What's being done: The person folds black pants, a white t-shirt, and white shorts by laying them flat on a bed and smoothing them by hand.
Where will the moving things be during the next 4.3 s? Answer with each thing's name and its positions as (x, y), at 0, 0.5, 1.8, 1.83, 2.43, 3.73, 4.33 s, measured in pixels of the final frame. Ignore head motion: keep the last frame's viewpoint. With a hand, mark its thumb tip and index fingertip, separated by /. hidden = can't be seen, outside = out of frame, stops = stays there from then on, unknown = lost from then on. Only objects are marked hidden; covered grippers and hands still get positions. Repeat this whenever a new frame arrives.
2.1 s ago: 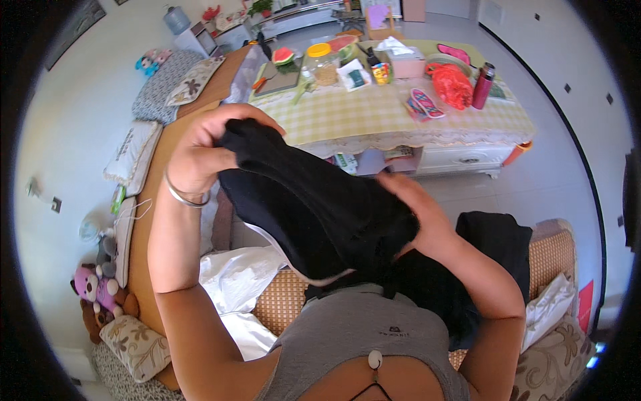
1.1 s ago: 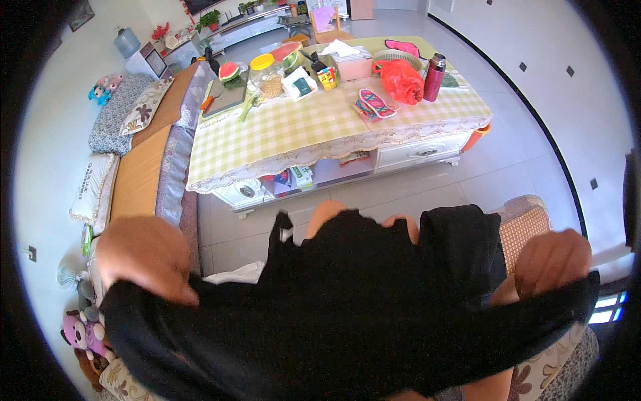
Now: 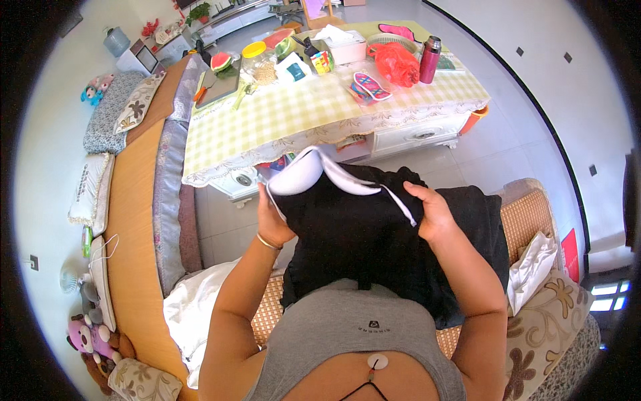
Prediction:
black top with white lining: (346, 206) (343, 191) (360, 187) (360, 187) (357, 166) (348, 217) (343, 233)
left hand: (258, 180)/(302, 172) (257, 178)/(278, 165) (272, 169)/(283, 161) (273, 171)/(286, 164) (276, 167)/(273, 134) (253, 229)/(263, 229) (289, 252)/(293, 244)
right hand: (407, 183)/(396, 180) (432, 183)/(422, 173) (454, 167)/(442, 146) (453, 168)/(440, 147) (449, 167)/(442, 141) (419, 270)/(405, 264) (377, 269)/(375, 253)

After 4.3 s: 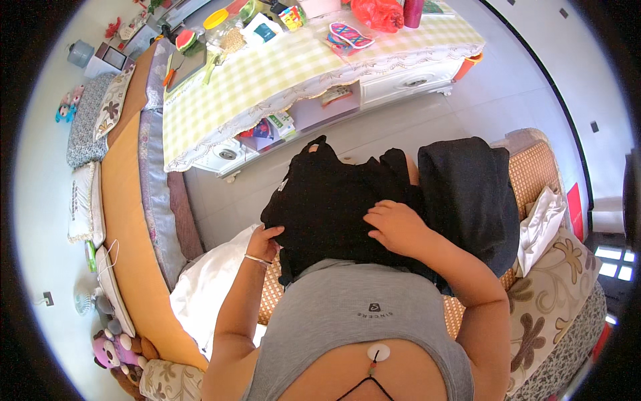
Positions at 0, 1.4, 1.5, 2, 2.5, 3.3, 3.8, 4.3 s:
black top with white lining: (335, 200) (381, 197) (383, 198) (395, 201) (586, 235) (553, 213) (545, 222) (551, 224)
white shorts: (205, 291) (205, 291) (205, 291) (205, 291) (205, 291) (205, 291) (205, 291) (209, 312)
left hand: (280, 228)/(284, 217) (374, 264)/(379, 244) (373, 264)/(379, 245) (333, 193)/(335, 187) (277, 182)/(279, 179) (243, 197)/(244, 194) (181, 259)/(170, 260) (216, 332)/(219, 341)
right hand: (377, 237)/(372, 220) (410, 204)/(400, 202) (398, 214)/(391, 208) (425, 196)/(420, 185) (581, 242)/(580, 232) (540, 235)/(550, 226) (549, 230)/(550, 219) (549, 182)/(549, 178)

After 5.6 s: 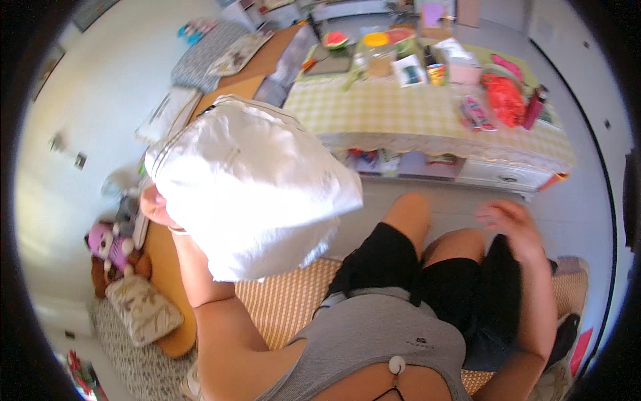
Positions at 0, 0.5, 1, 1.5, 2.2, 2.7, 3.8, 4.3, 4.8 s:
white shorts: (255, 190) (384, 246) (380, 241) (388, 160) (446, 49) (466, 92) (451, 116) (497, 114) (509, 113)
left hand: (164, 195)/(178, 164) (301, 239)/(308, 235) (455, 180)/(474, 193) (344, 23)/outside unknown
right hand: (493, 212)/(484, 208) (461, 252)/(447, 203) (454, 278)/(429, 238) (475, 254)/(462, 218) unknown

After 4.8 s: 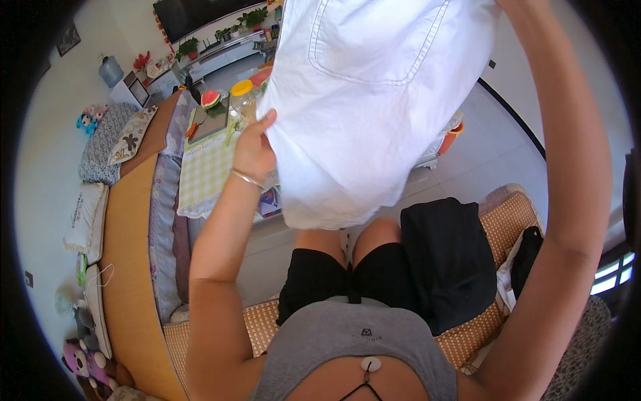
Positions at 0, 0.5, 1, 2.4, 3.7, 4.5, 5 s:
white shorts: (366, 105) (339, 105) (310, 151) (326, 197) (320, 260) (322, 254) (323, 254)
left hand: (278, 113)/(284, 103) (227, 121)/(223, 113) (195, 109)/(190, 106) (221, 216)/(232, 182) (266, 288)/(263, 281) (355, 297)/(362, 288) (357, 307)/(365, 301)
right hand: outside outside (451, 93)/(422, 87) (382, 54)/(375, 50) (352, 268)/(354, 254) (356, 205)/(344, 195) (368, 202)/(366, 201)

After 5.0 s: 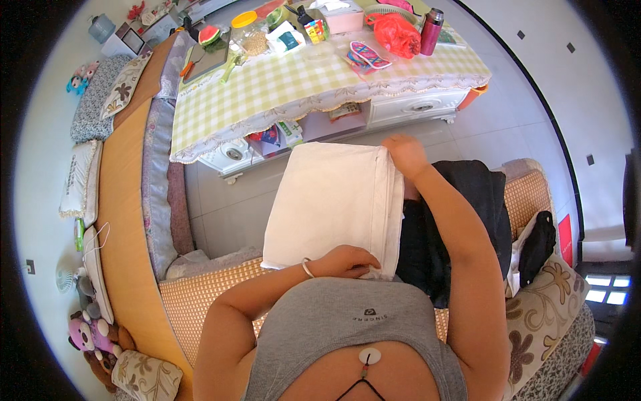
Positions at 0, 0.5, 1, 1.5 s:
left hand: (368, 272)/(377, 266) (369, 276)/(381, 270) (370, 279)/(384, 271) (329, 258)/(338, 232)
right hand: (391, 151)/(388, 149) (330, 203)/(331, 170) (342, 173)/(352, 141) (361, 214)/(368, 183)

